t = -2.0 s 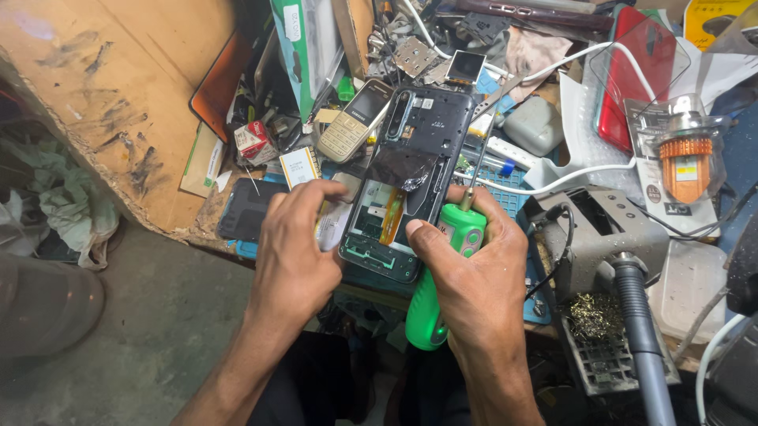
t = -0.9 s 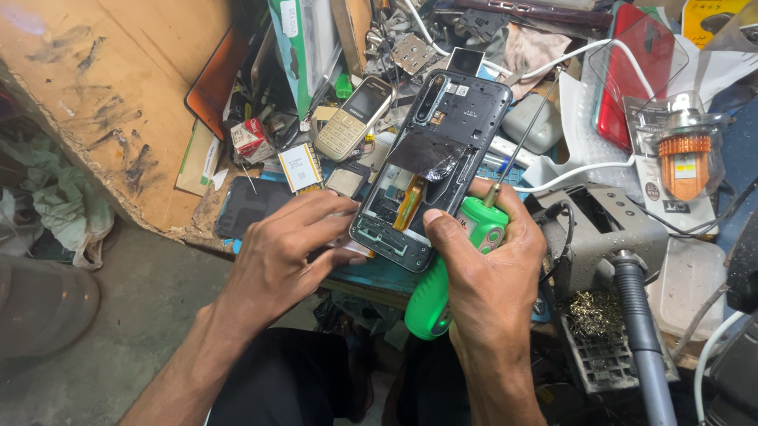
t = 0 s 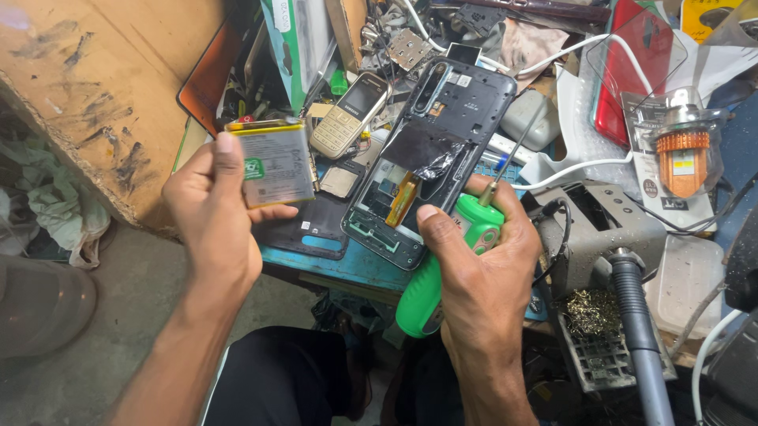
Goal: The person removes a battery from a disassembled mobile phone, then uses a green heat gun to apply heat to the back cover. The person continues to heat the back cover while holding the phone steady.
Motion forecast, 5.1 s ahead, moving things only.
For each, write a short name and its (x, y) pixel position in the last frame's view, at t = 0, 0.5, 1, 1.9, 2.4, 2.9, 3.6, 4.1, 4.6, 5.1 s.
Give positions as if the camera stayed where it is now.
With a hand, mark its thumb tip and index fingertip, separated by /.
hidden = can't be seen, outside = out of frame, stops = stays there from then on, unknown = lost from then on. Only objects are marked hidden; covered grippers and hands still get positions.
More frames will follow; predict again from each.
disassembled black smartphone: (429, 162) (351, 198) (372, 151) stops
silver phone battery with yellow edges: (272, 163) (280, 195) (300, 203) (342, 203) (372, 205) (398, 200) (373, 220) (387, 207) (391, 206) (391, 200)
green electric tool with metal rod: (448, 264) (386, 285) (385, 284) (424, 277) (433, 273) (437, 248) (429, 287) (437, 272) (440, 269) (442, 265)
left hand: (224, 137)/(264, 145) (269, 190)/(268, 178) (296, 207)/(292, 194) (319, 186)/(328, 181) (313, 171)/(339, 169) (397, 193)/(389, 164) (313, 199)/(328, 154) (340, 186)/(330, 173) (352, 177)/(336, 183) (351, 193)/(335, 191)
right hand: (425, 212)/(440, 181) (352, 239)/(382, 211) (341, 235)/(387, 184) (381, 225)/(397, 196) (391, 224)/(405, 212) (390, 224)/(404, 217) (396, 231)/(408, 197) (396, 219)/(418, 190) (401, 222)/(423, 197) (405, 216)/(430, 192)

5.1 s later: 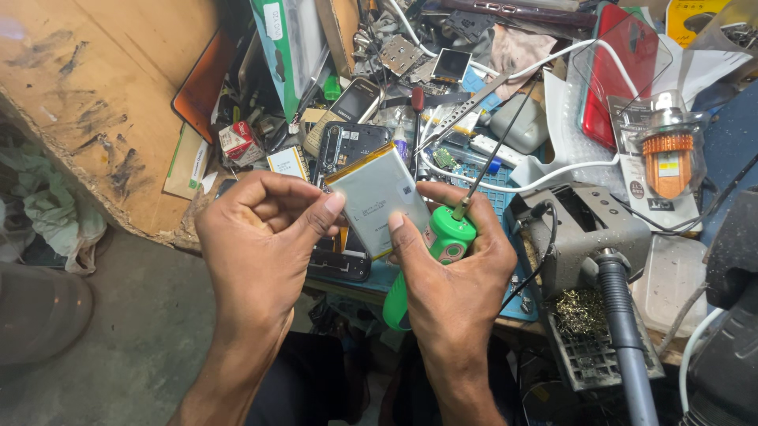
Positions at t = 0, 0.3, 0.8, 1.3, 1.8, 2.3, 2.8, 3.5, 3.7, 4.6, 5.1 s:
silver phone battery with yellow edges: (378, 201) (375, 198) (382, 199) (394, 195) (370, 206) (362, 198) (389, 180) (410, 175) (412, 174) (417, 175) (418, 175)
green electric tool with metal rod: (430, 265) (432, 254) (434, 262) (442, 260) (414, 276) (420, 272) (450, 260) (466, 257) stops
left hand: (337, 195)/(321, 193) (333, 191)/(317, 190) (266, 164)/(266, 150) (262, 134)/(227, 93) (334, 186)/(338, 147) (311, 179)/(331, 167) (263, 182)/(272, 183) (351, 217)/(335, 159) (356, 221)/(336, 147) (363, 210)/(342, 135) (356, 201)/(338, 142)
right hand: (393, 216)/(417, 192) (390, 220)/(415, 196) (397, 215)/(422, 191) (407, 211)/(434, 186) (386, 220)/(405, 193) (397, 214)/(413, 195) (421, 211)/(445, 197) (439, 205)/(471, 192) (442, 206)/(474, 194) stops

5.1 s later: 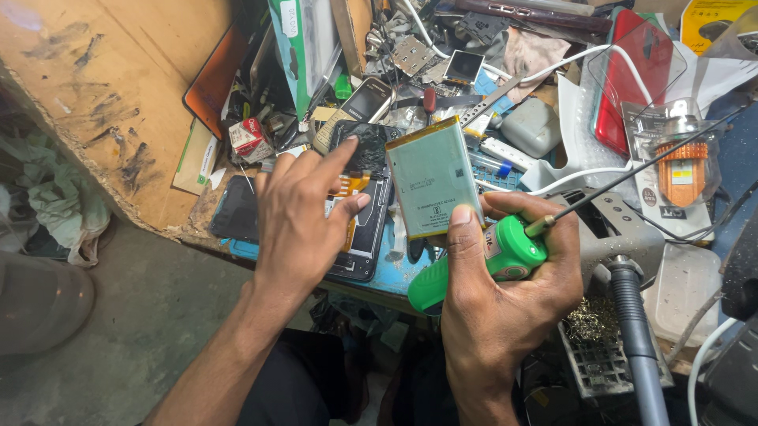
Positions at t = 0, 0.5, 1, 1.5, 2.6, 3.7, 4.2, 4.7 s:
silver phone battery with yellow edges: (434, 178) (432, 178) (433, 179) (433, 179) (388, 196) (407, 188) (375, 200) (368, 208)
green electric tool with metal rod: (483, 260) (482, 261) (482, 260) (483, 260) (438, 270) (453, 264) (419, 277) (409, 282)
left hand: (367, 202)/(352, 143) (352, 192)/(344, 163) (349, 185)/(344, 157) (348, 192)/(344, 160) (343, 172)/(356, 160) (320, 183)/(323, 177) (345, 193)/(338, 160) (335, 204)/(329, 189)
right hand: (460, 209)/(492, 202) (460, 210)/(491, 202) (460, 210)/(491, 203) (461, 208)/(491, 201) (416, 217)/(442, 203) (433, 214)/(460, 202) (398, 223)/(417, 204) (388, 236)/(399, 207)

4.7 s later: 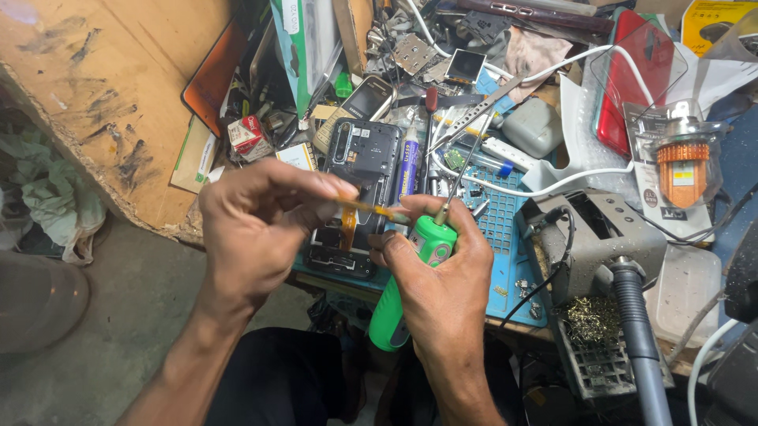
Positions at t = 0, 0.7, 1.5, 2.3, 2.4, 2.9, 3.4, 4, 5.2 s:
silver phone battery with yellow edges: (370, 207) (379, 225) (349, 183) (368, 174) (373, 184) (403, 201) (392, 186) (412, 175) (341, 199)
green electric tool with metal rod: (411, 282) (415, 273) (416, 284) (409, 285) (405, 286) (403, 285) (424, 271) (433, 273) (391, 281)
left hand: (337, 203)/(330, 188) (343, 247)/(335, 245) (308, 185)/(297, 175) (330, 188)/(299, 162) (348, 187)/(311, 166) (380, 220)/(341, 187) (365, 170)/(354, 150) (318, 205)/(321, 196) (334, 193)/(303, 149)
right hand: (390, 236)/(401, 206) (396, 227)/(411, 199) (394, 235)/(406, 195) (388, 231)/(411, 176) (384, 232)/(408, 175) (385, 229)/(416, 170) (409, 214)/(426, 202) (420, 209)/(438, 206) (363, 244)/(381, 205)

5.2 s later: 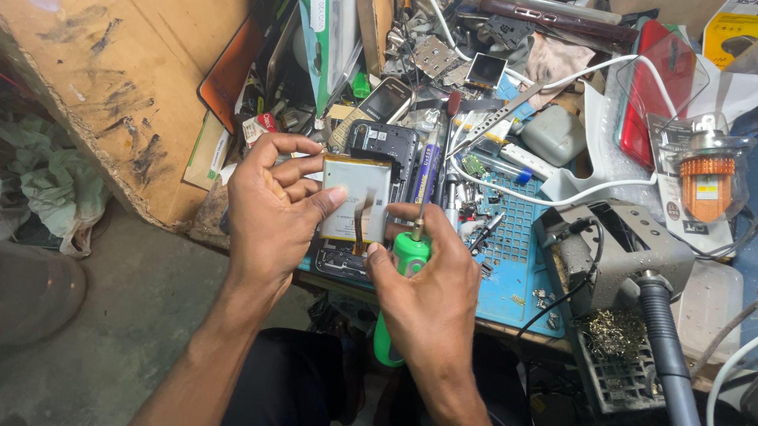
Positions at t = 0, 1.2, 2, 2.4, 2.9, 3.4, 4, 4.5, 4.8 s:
silver phone battery with yellow edges: (354, 199) (349, 213) (321, 212) (288, 191) (288, 180) (284, 182) (310, 205) (301, 201) (292, 204)
green electric tool with metal rod: (403, 284) (373, 278) (377, 273) (381, 271) (388, 272) (329, 333) (322, 336) (345, 312) (353, 295)
left hand: (347, 193)/(317, 147) (338, 211)/(331, 162) (305, 206)/(272, 176) (273, 191)/(231, 167) (272, 178)/(233, 144) (267, 178)/(231, 141) (294, 198)/(277, 155) (282, 195)/(261, 153) (273, 196)/(251, 160)
right hand: (376, 245)/(395, 207) (345, 262)/(355, 256) (348, 258)/(362, 239) (346, 254)/(362, 227) (363, 262)/(365, 256) (313, 343)/(321, 265) (306, 353)/(326, 266) (321, 320)/(342, 253) (330, 301)/(366, 213)

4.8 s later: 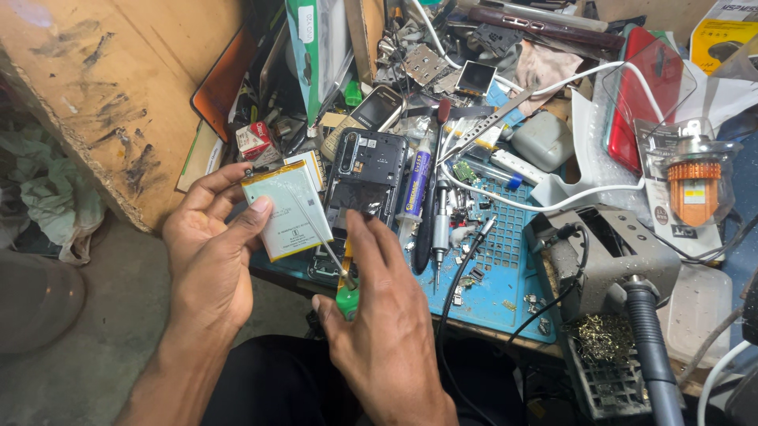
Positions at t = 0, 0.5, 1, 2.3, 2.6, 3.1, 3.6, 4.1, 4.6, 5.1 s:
silver phone battery with yellow edges: (288, 211) (300, 220) (318, 224) (338, 218) (351, 225) (361, 225) stops
green electric tool with metal rod: (348, 302) (359, 285) (361, 286) (362, 287) (366, 285) (390, 287) (393, 288) (392, 290) (388, 291) (382, 291)
left hand: (269, 204)/(247, 167) (282, 210)/(271, 173) (308, 212)/(293, 170) (328, 204)/(320, 166) (341, 207)/(332, 169) (349, 208)/(343, 169) (343, 215)/(333, 170) (352, 224)/(334, 164) (350, 222)/(335, 163) (348, 202)/(335, 164)
right hand: (326, 307)/(360, 220) (332, 290)/(397, 177) (332, 294)/(396, 177) (333, 293)/(400, 183) (331, 286)/(410, 172) (328, 272)/(410, 177) (376, 280)/(407, 200) (379, 288)/(416, 197) (374, 285)/(409, 192) (371, 288)/(400, 198)

